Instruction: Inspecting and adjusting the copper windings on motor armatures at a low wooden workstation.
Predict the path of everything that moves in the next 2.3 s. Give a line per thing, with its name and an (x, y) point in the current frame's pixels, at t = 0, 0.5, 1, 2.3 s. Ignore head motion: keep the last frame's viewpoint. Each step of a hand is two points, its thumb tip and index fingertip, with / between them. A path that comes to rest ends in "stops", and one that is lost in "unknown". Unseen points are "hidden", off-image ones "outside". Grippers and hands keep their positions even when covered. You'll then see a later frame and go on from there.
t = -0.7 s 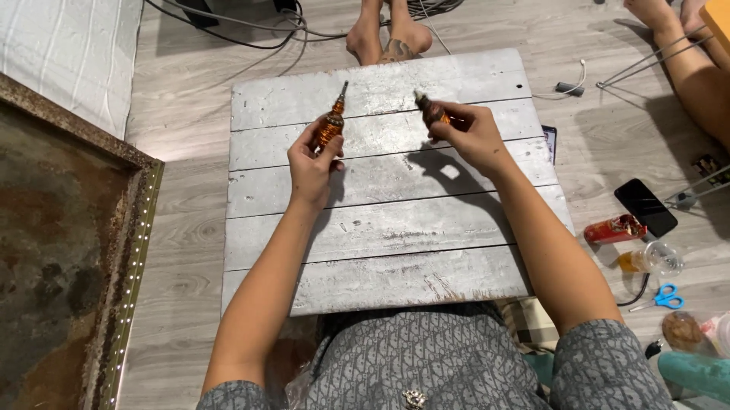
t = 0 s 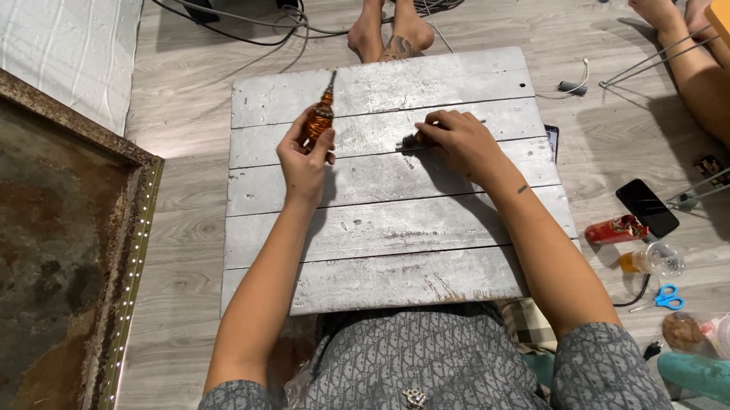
copper-wound motor armature: (319, 117) (273, 108) (240, 111) (236, 105)
copper-wound motor armature: (429, 139) (440, 128) (445, 128) (487, 107)
left hand: (331, 126)/(317, 105) (285, 114)/(266, 101) (251, 115)/(232, 106) (247, 111)/(230, 101)
right hand: (435, 146)/(418, 127) (441, 143)/(431, 111) (445, 142)/(440, 112) (478, 126)/(485, 93)

